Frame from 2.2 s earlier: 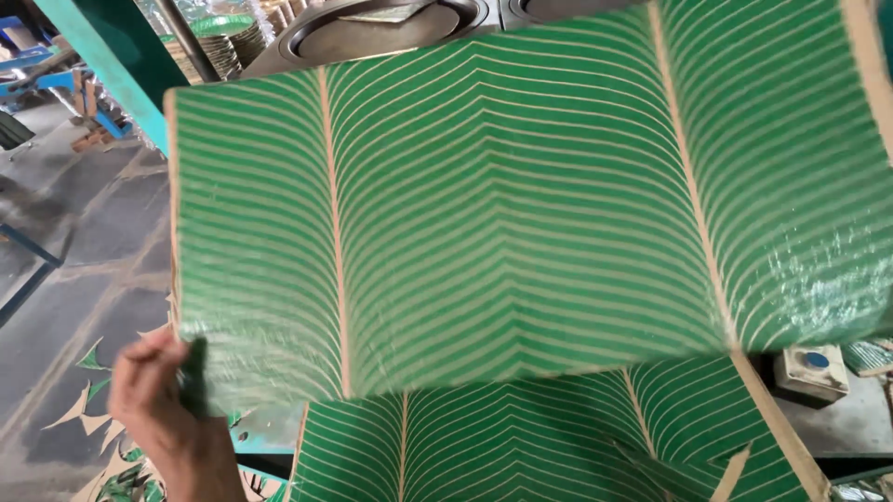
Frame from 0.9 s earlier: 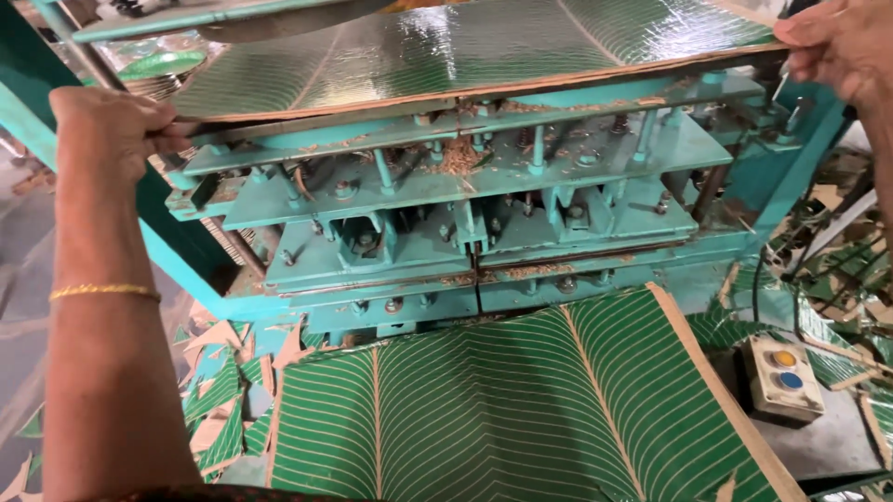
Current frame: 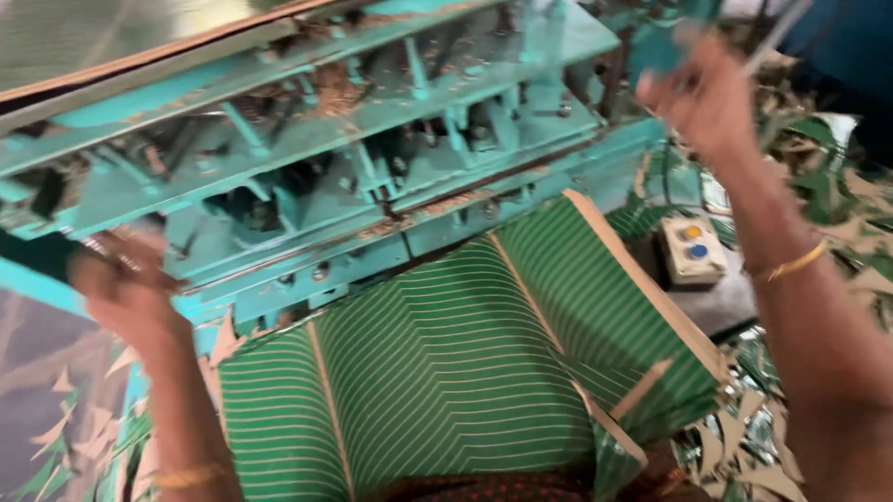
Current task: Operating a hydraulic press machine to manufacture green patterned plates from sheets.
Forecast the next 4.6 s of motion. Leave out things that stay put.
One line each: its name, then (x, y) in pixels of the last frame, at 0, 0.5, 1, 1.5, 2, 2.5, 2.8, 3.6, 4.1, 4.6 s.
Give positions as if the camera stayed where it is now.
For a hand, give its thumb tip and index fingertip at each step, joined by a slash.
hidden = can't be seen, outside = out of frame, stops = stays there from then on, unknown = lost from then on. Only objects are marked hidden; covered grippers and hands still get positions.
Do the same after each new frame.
green sheet offcut with brown edge: (617, 386) (617, 386) (617, 386) (617, 386) (617, 386) (617, 386) (617, 386) (617, 386) (585, 367) hidden
green sheet trim with round cutout: hidden hidden hidden (471, 186) (471, 186) (471, 186) (471, 186) (458, 187) (312, 230) hidden
left hand: (140, 245)/(128, 247) (349, 342)/(319, 320) (351, 346)/(320, 325) (352, 349)/(320, 329) (354, 347)/(319, 326) (423, 278)/(386, 234) (460, 192)/(429, 148) (489, 179)/(487, 174) (282, 280)/(280, 260) (288, 311)/(232, 287)
right hand: (643, 87)/(673, 46) (661, 264)/(678, 234) (658, 270)/(681, 233) (657, 266)/(682, 230) (660, 271)/(687, 238) (670, 277)/(694, 266) (644, 350)/(662, 335) (590, 366)/(611, 304) (606, 379)/(617, 359) (689, 298)/(711, 293)

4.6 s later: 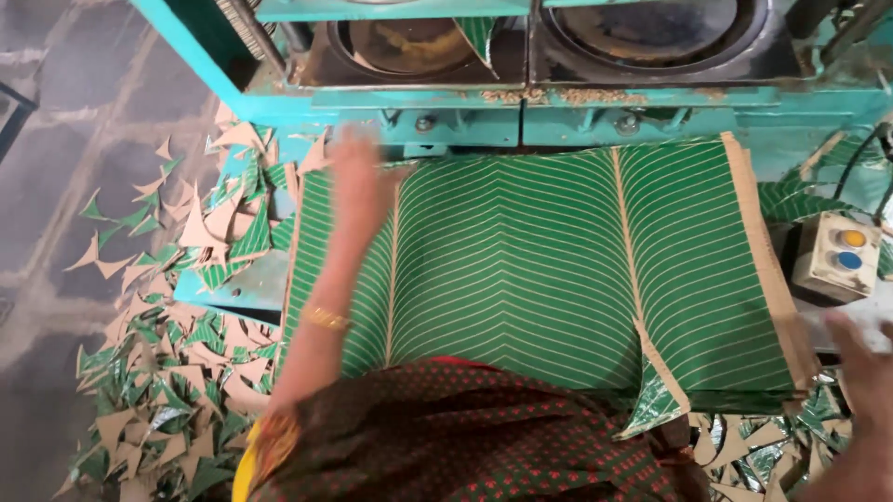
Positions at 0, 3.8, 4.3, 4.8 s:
green leaf-patterned sheet: (505, 265) (565, 290) (552, 254) (585, 201)
left hand: (409, 171)/(372, 123) (346, 272)/(333, 282) (315, 262)/(298, 266) (315, 282)/(307, 268)

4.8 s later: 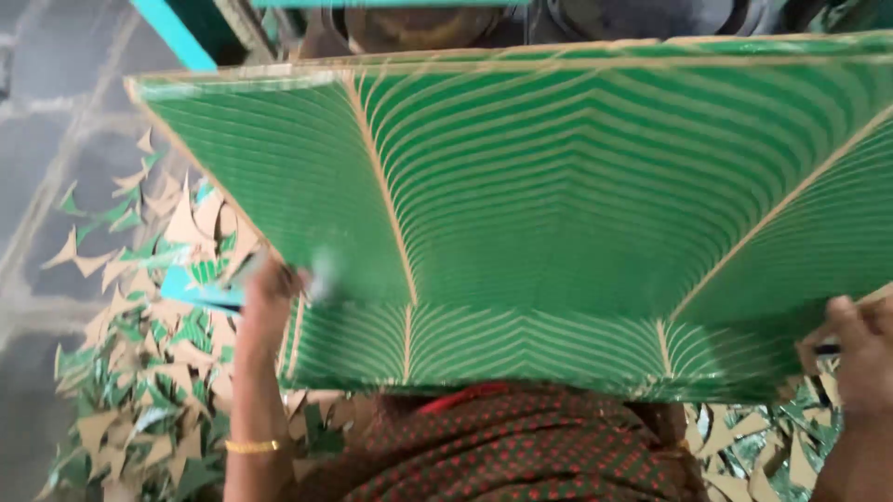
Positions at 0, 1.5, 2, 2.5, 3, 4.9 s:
green leaf-patterned sheet: (572, 188) (527, 84) (529, 78) (507, 49) (507, 49) hidden
green leaf-patterned sheet: (537, 349) (537, 349) (537, 349) (537, 349) (537, 349) (559, 257)
left hand: (301, 277)/(292, 262) (294, 108)/(284, 93) (294, 101)/(287, 88) (330, 222)/(313, 194) (383, 282)/(357, 239) (295, 259)/(293, 259)
right hand: (835, 309)/(834, 318) (790, 91)/(799, 89) (799, 87)/(799, 89) (804, 211)/(838, 200) (788, 274)/(841, 255) unknown

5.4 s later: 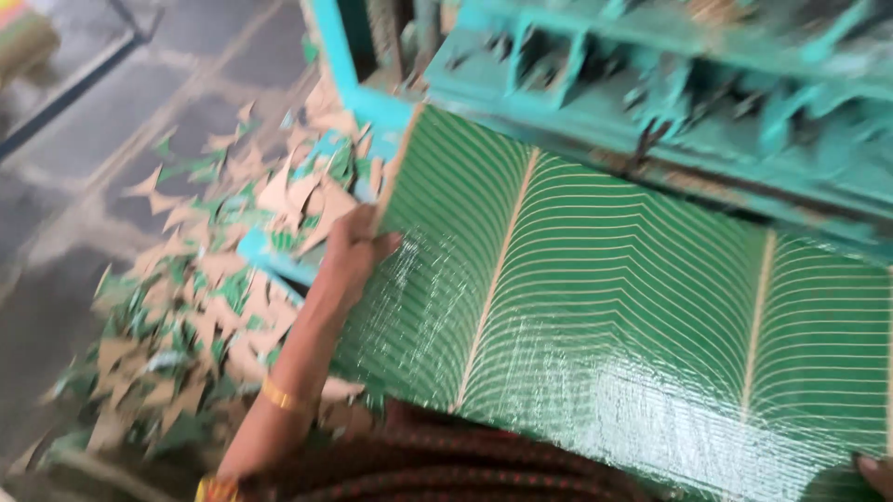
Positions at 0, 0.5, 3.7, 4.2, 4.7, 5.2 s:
green leaf-patterned sheet: (628, 314) (661, 274) (667, 267) (764, 134) outside outside
left hand: (396, 237)/(388, 212) (415, 204)/(391, 175) (378, 299)/(381, 237) (265, 132)/(266, 88) outside outside

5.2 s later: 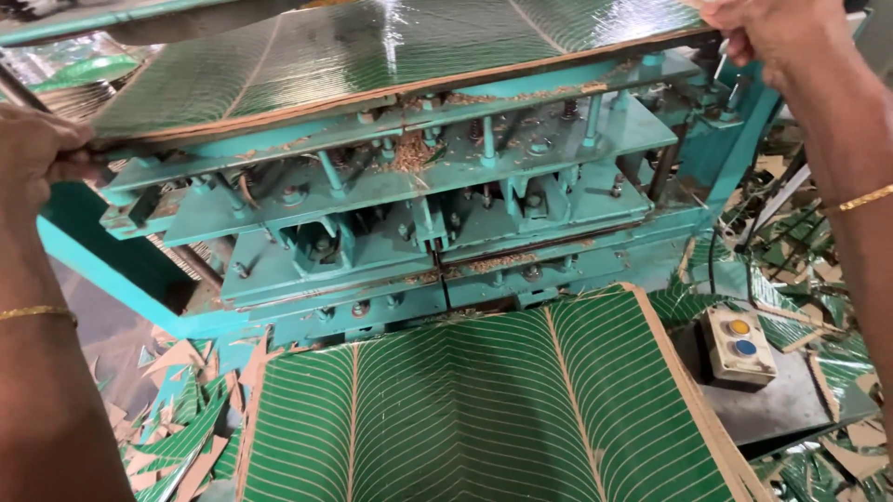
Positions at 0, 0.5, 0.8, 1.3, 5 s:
green leaf-patterned sheet: (391, 56) (319, 77) hidden hidden hidden
green leaf-patterned sheet: (460, 416) (460, 416) (460, 416) (460, 416) (486, 396)
left hand: (81, 126)/(86, 131) (90, 131)/(72, 123) (302, 312)/(249, 285) (379, 377)/(344, 353) (220, 419)/(216, 423)
right hand: (717, 6)/(723, 19) (733, 68)/(740, 72) (689, 242)/(728, 210) (713, 339)/(735, 311) (748, 381)/(765, 391)

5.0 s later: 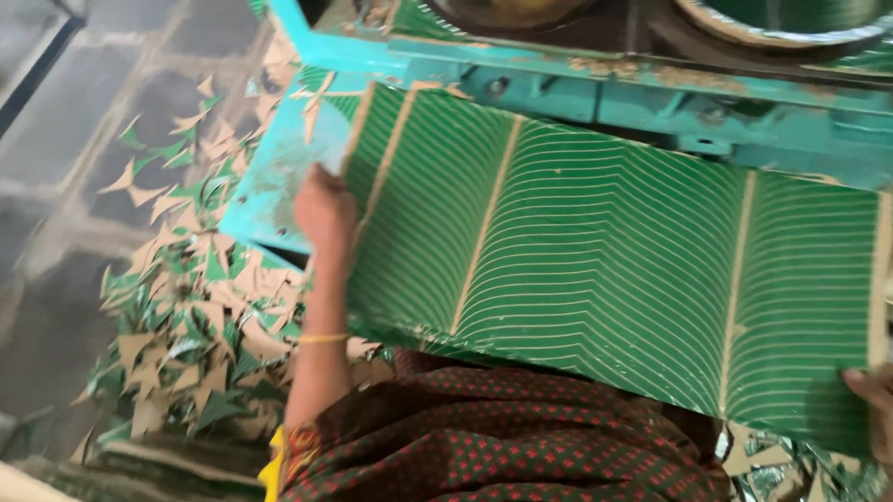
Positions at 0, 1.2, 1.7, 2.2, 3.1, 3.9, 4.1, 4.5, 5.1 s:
green leaf-patterned sheet: (607, 265) hidden (561, 195) (530, 168) (670, 66) (673, 53) (676, 43) (752, 17) (752, 17)
green corner offcut: (419, 21) (287, 110) hidden hidden hidden hidden hidden hidden hidden
green corner offcut: (858, 63) (858, 63) (858, 63) outside hidden hidden hidden hidden hidden
left hand: (335, 180)/(331, 182) (386, 91)/(362, 77) (302, 290)/(292, 239) (300, 242)/(278, 219) (368, 74)/(368, 72) (395, 67)/(389, 62) (391, 63)/(389, 47) (412, 114)/(376, 84) (436, 227)/(419, 184)

